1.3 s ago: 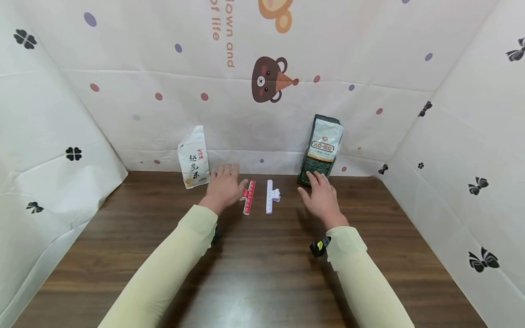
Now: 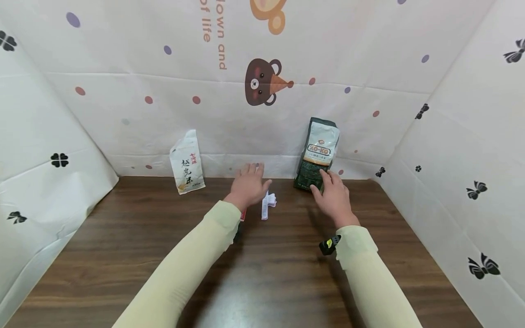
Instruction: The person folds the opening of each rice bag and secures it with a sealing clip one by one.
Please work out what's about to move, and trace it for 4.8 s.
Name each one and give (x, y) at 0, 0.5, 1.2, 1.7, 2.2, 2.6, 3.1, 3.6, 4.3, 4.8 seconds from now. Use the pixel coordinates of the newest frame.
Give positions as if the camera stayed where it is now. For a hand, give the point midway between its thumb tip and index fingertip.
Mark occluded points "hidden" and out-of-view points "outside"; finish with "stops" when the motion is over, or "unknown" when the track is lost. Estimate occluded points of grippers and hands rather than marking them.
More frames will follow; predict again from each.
left hand: (268, 172) (274, 173) (280, 173) (286, 172) unknown
right hand: (320, 178) (324, 177) (327, 174) (329, 170) unknown

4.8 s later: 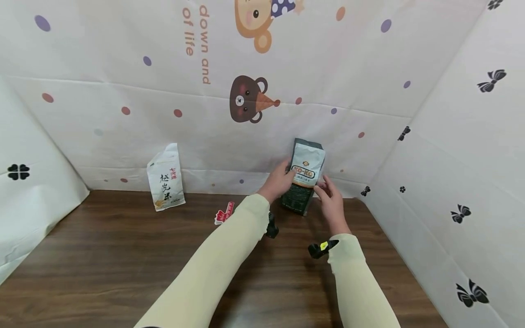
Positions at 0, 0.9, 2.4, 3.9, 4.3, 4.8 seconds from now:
green and silver KO-KO rice bag: (303, 177) (300, 183) (294, 198) (259, 209) (247, 212) (240, 216)
left hand: (296, 162) (295, 166) (287, 169) (249, 178) (237, 180) (228, 185)
right hand: (323, 181) (320, 176) (317, 181) (284, 190) (272, 194) (265, 198)

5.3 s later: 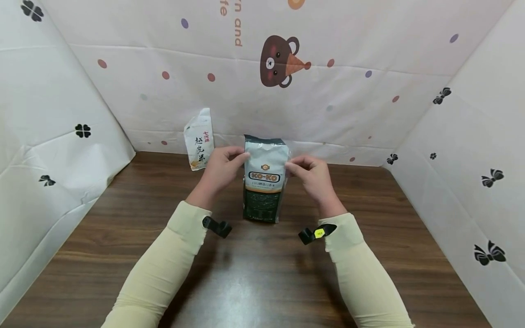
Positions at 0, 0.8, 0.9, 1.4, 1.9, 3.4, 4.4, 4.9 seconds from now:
left hand: (251, 153) (251, 157) (252, 157) (251, 157) (253, 138) (273, 157) (265, 149) (262, 146)
right hand: (288, 164) (281, 150) (279, 153) (277, 156) (276, 154) (277, 159) (282, 160) (284, 159)

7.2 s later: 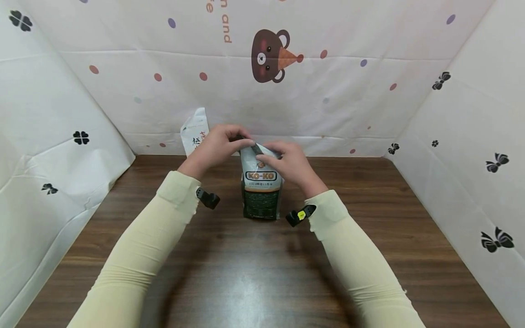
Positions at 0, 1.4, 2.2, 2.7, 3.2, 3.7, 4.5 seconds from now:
left hand: (254, 143) (257, 140) (253, 138) (262, 151) (258, 148) stops
right hand: (258, 153) (259, 153) (273, 155) (274, 153) (269, 150) (271, 151) (276, 148)

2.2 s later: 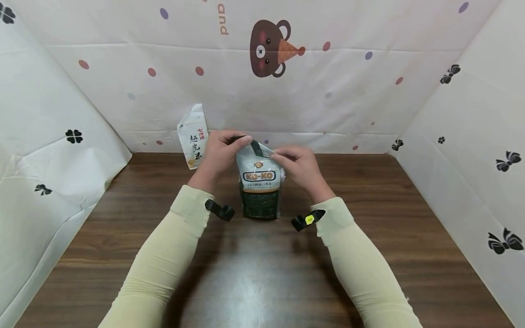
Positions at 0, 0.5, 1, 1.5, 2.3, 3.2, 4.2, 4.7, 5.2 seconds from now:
left hand: (252, 137) (262, 150) (257, 147) (256, 148) (256, 148) (254, 153) stops
right hand: (273, 154) (274, 152) (268, 149) (271, 149) (276, 147) (278, 153) (283, 161) (283, 164) (284, 167)

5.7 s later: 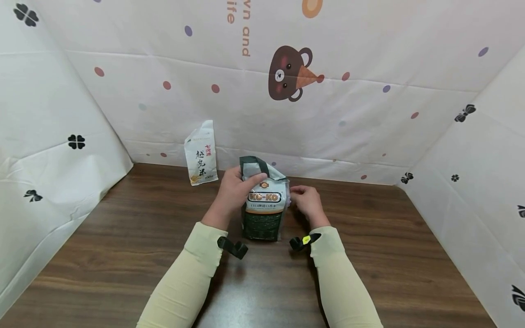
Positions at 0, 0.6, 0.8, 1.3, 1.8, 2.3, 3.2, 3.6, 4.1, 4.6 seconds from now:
green and silver KO-KO rice bag: (264, 200) (264, 201) (264, 201) (264, 202) (264, 202) (264, 202) (257, 199) (250, 197) stops
lavender sealing clip: (288, 200) (289, 202) (289, 203) (290, 212) (290, 214) (294, 211) (295, 205) (293, 201) (294, 198) (294, 193)
left hand: (267, 174) (267, 174) (267, 174) (266, 175) (267, 174) (267, 174) (259, 169) (251, 166) stops

